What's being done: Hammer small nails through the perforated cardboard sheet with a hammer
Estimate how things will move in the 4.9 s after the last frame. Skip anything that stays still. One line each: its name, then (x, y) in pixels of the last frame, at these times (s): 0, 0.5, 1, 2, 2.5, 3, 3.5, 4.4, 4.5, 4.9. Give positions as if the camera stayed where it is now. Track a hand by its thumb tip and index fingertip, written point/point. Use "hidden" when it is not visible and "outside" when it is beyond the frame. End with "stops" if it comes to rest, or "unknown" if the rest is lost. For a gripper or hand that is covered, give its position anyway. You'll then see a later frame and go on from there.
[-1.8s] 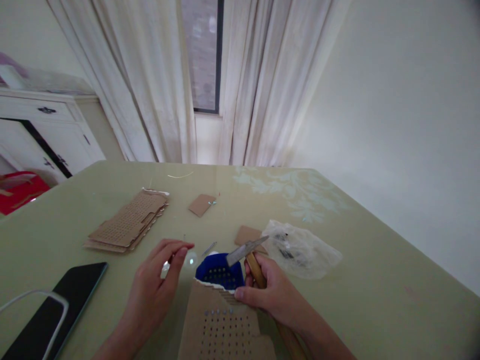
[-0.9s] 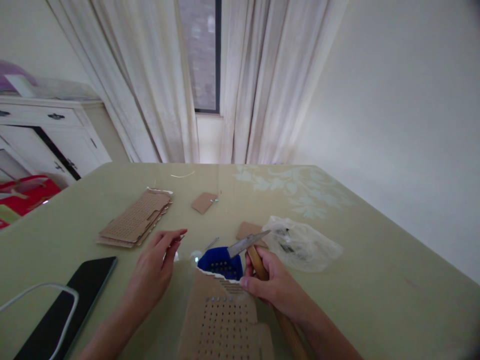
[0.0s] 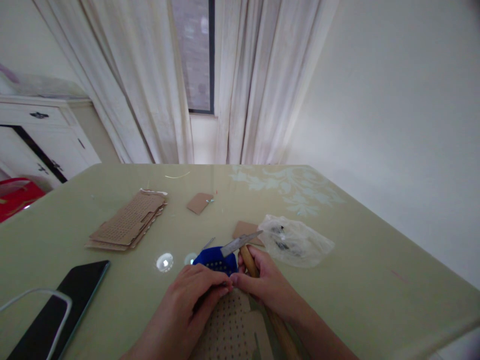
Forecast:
wooden-handled hammer: (250, 260) (263, 251) (267, 263) (254, 267) (250, 272) (272, 278) (261, 274) (253, 240) (252, 238) (247, 231)
perforated cardboard sheet: (229, 328) (232, 333) (232, 340) (231, 342) (231, 343) (226, 337) (202, 340) (209, 290) (208, 287) (208, 281)
blue plastic basket: (215, 260) (215, 260) (215, 260) (215, 260) (215, 260) (215, 260) (215, 260) (221, 243) (222, 239) hidden
small metal nail: (229, 286) (231, 286) (232, 284) hidden hidden (221, 274) (205, 269) (212, 229) (212, 227) (211, 223)
left hand: (224, 286)/(231, 288) (229, 287)/(234, 298) (229, 283)/(232, 299) (225, 282)/(235, 292) (224, 280)/(231, 290) (217, 278)/(222, 283) (198, 270)/(203, 279) (216, 233)/(212, 245) (216, 232)/(212, 244) (216, 227)/(214, 240)
right hand: (229, 279)/(240, 268) (257, 260)/(254, 274) (256, 287)/(248, 288) (256, 284)/(249, 289) (257, 289)/(250, 292) (256, 284)/(259, 284) (239, 283)/(247, 283) (237, 246)/(242, 247) (235, 245)/(241, 244) (230, 243)/(234, 235)

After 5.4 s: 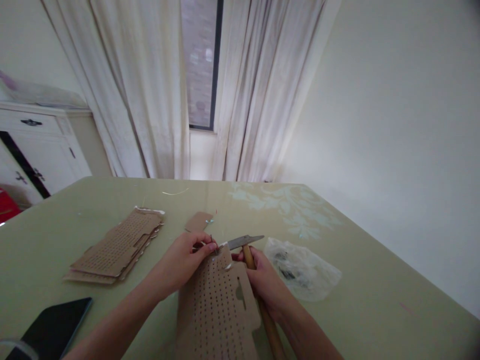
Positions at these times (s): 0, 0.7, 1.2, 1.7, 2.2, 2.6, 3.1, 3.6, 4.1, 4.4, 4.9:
wooden-handled hammer: (248, 257) (252, 256) (254, 255) (252, 256) (251, 258) (250, 260) (248, 262) (248, 263) (254, 241) (253, 221) (237, 244)
perforated cardboard sheet: (216, 310) (222, 314) (227, 310) (223, 312) (223, 315) (221, 317) (220, 320) (218, 320) (219, 322) (220, 324) (224, 318)
small metal nail: (213, 240) (218, 241) (214, 238) (215, 238) (217, 242) (218, 246) (224, 255) (224, 258) (226, 259) (227, 258) (227, 262)
left hand: (220, 244)/(217, 257) (220, 244)/(221, 251) (216, 240)/(216, 249) (214, 245)/(214, 253) (215, 247)/(215, 254) (219, 246)/(219, 248) (224, 255)/(225, 259) (222, 261)/(223, 265) (225, 262)/(226, 268) (228, 262)/(228, 270) (225, 265)/(229, 271)
right hand: (228, 268)/(235, 261) (233, 267)/(244, 262) (235, 264)/(247, 262) (234, 265)/(245, 263) (232, 267)/(244, 265) (229, 273)/(243, 266) (227, 276)/(240, 266) (227, 277)/(239, 268) (250, 246)/(248, 263) (249, 237)/(242, 242) (245, 252)/(244, 262)

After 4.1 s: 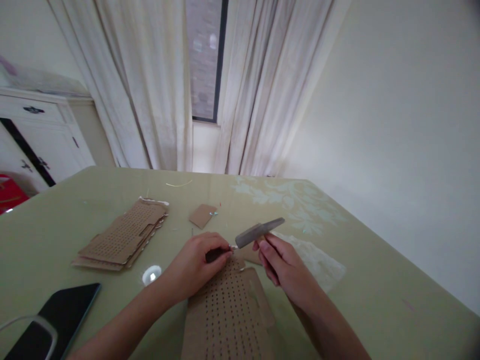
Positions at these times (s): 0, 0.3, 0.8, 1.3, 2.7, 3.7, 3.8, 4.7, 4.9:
wooden-handled hammer: (259, 234) (260, 214) (243, 236) (250, 229) (249, 226) (244, 236) stops
perforated cardboard sheet: (225, 310) (226, 312) (229, 306) (228, 302) (227, 296) (225, 305) stops
small metal nail: (192, 231) (192, 231) (192, 231) (192, 231) (190, 236) (234, 249) stops
left hand: (230, 253)/(231, 259) (233, 253)/(233, 261) (230, 256)/(233, 262) (229, 258)/(232, 263) (183, 240)/(188, 248) (228, 248)/(235, 254) stops
right hand: (257, 239)/(253, 254) (256, 229)/(249, 235) (250, 244)/(249, 253) (250, 242)/(243, 247) (253, 232)/(252, 242) (240, 253)/(245, 249) stops

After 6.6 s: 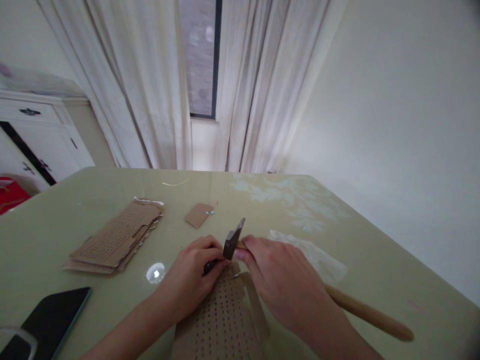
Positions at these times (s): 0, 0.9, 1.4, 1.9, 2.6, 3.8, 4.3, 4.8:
wooden-handled hammer: (236, 241) (248, 227) (248, 228) (244, 232) (242, 232) (247, 223) (247, 224) (242, 231)
perforated cardboard sheet: (219, 314) (225, 308) (225, 306) (224, 305) (224, 312) (225, 312) (225, 313) (228, 316)
small metal nail: hidden hidden hidden (170, 232) (227, 249) (226, 249) (227, 249) (230, 251)
left hand: (227, 261)/(229, 270) (215, 252)/(216, 239) (172, 256)/(184, 253) (163, 230)/(165, 238) (226, 256)/(228, 252) (223, 250)/(228, 252) (223, 251)/(228, 253) (225, 254)/(229, 261)
right hand: (241, 249)/(243, 260) (251, 234)/(250, 240) (251, 234)/(251, 241) (237, 252)/(243, 246) (228, 245)/(236, 245) (247, 231)/(242, 238) (246, 234)/(242, 240) (242, 242)/(239, 248)

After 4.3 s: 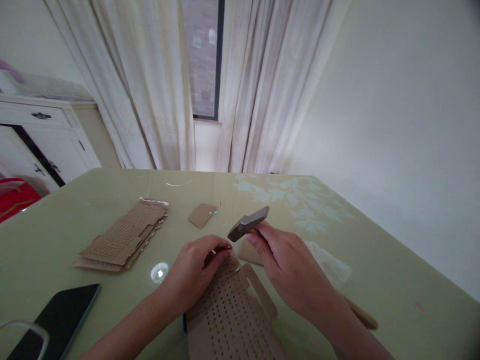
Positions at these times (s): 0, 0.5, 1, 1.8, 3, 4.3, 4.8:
wooden-handled hammer: (250, 225) (246, 232) (243, 233) (240, 239) (233, 243) (246, 236) (247, 235)
perforated cardboard sheet: (229, 312) (232, 315) (232, 316) (231, 318) (231, 321) (174, 338) (167, 341)
blue plastic basket: (185, 322) (185, 322) (185, 322) (185, 322) (185, 322) (133, 341) (126, 342)
left hand: (226, 251)/(231, 253) (229, 255)/(233, 261) (229, 253)/(233, 263) (228, 255)/(231, 263) (234, 263)/(228, 261) (205, 299)/(203, 297) (197, 297)/(209, 282)
right hand: (249, 235)/(245, 240) (246, 243)/(243, 248) (245, 243)/(243, 246) (245, 246)/(244, 250) (239, 250)/(241, 257) (246, 242)/(251, 251) (245, 243)/(250, 251)

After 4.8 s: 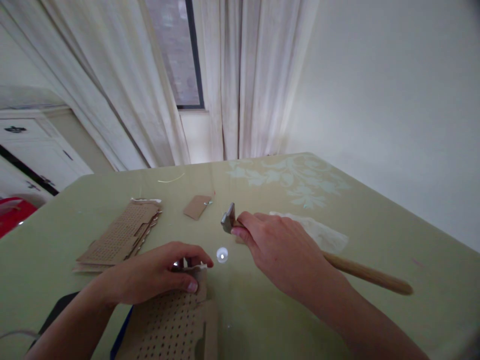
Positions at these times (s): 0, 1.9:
wooden-handled hammer: (231, 220) (287, 288)
perforated cardboard sheet: (171, 326) (237, 291)
blue plastic basket: (122, 335) (132, 353)
left hand: (195, 284)/(207, 269) (198, 231)/(204, 230)
right hand: (235, 228)/(243, 234) (229, 239)/(230, 229)

